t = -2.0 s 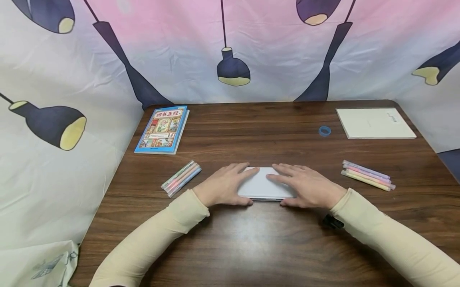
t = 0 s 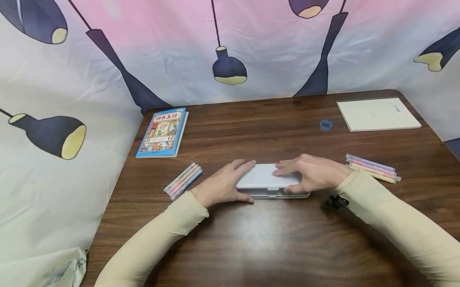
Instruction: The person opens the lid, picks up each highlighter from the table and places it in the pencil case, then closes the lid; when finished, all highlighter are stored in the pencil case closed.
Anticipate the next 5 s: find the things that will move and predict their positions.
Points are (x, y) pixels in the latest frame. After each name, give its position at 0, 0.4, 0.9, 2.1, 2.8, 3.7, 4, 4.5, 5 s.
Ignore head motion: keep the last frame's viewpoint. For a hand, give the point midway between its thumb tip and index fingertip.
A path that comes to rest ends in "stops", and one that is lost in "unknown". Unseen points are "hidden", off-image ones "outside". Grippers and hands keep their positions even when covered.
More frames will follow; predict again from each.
white hinged pencil case: (272, 179) (271, 180) (272, 174) (272, 169) stops
left hand: (249, 181) (241, 177) (234, 173) (238, 178) (237, 178) unknown
right hand: (273, 183) (274, 175) (274, 147) (270, 136) (290, 130) (385, 167) (388, 177) (384, 179) (386, 182)

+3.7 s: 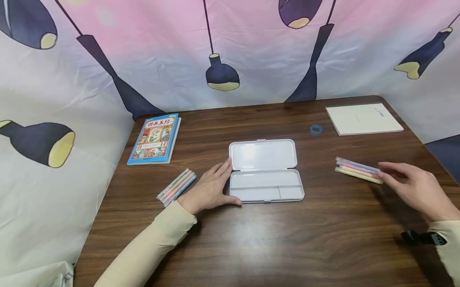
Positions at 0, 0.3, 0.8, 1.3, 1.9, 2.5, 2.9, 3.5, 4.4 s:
yellow highlighter: (359, 175) (359, 175) (358, 175) (358, 177) (358, 176) (327, 166) (287, 166) (255, 181) (254, 184)
right hand: (373, 169) (376, 178) (372, 181) (374, 183) (373, 182) (340, 171) (294, 167) (262, 182) (261, 184)

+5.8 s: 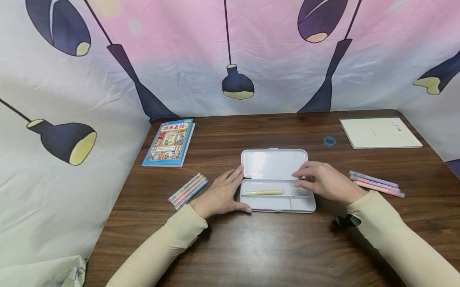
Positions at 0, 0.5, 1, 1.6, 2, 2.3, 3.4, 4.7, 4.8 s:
peach orange highlighter: (379, 189) (379, 189) (379, 189) (376, 189) (376, 188) (376, 189) (375, 189) (266, 183) (264, 184)
right hand: (289, 182) (350, 180) (389, 190) (385, 194) (386, 195) (386, 196) (384, 195) (273, 184) (269, 186)

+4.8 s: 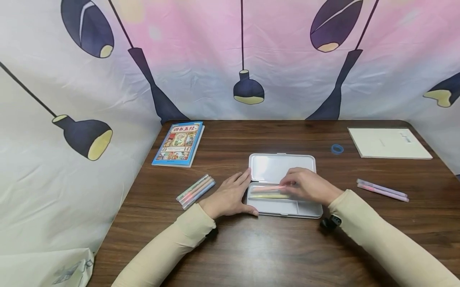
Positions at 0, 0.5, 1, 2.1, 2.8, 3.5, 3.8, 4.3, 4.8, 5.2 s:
right hand: (276, 190) (273, 192) (273, 195) (273, 194) (316, 176) (390, 194) (392, 197) (391, 198) stops

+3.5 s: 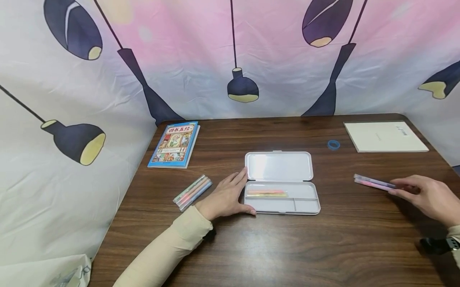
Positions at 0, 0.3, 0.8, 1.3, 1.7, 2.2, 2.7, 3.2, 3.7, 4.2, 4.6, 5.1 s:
pink highlighter: (377, 187) (378, 186) (378, 187) (378, 189) (378, 189) (377, 188) (377, 187) (377, 181) (353, 172) (316, 171) (289, 178) (268, 186)
right hand: (388, 188) (389, 191) (388, 192) (387, 194) (387, 195) (387, 194) (387, 193) (388, 186) (364, 178) (322, 174) (294, 179) (275, 187)

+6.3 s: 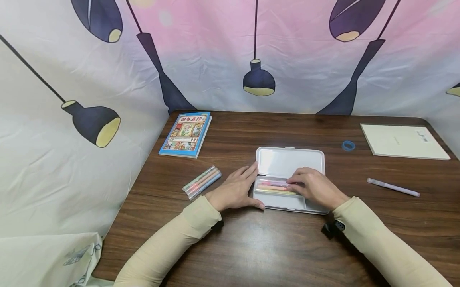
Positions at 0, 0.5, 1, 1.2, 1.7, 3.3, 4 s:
right hand: (281, 187) (281, 187) (283, 186) (284, 186) (304, 181) (403, 187) (401, 189)

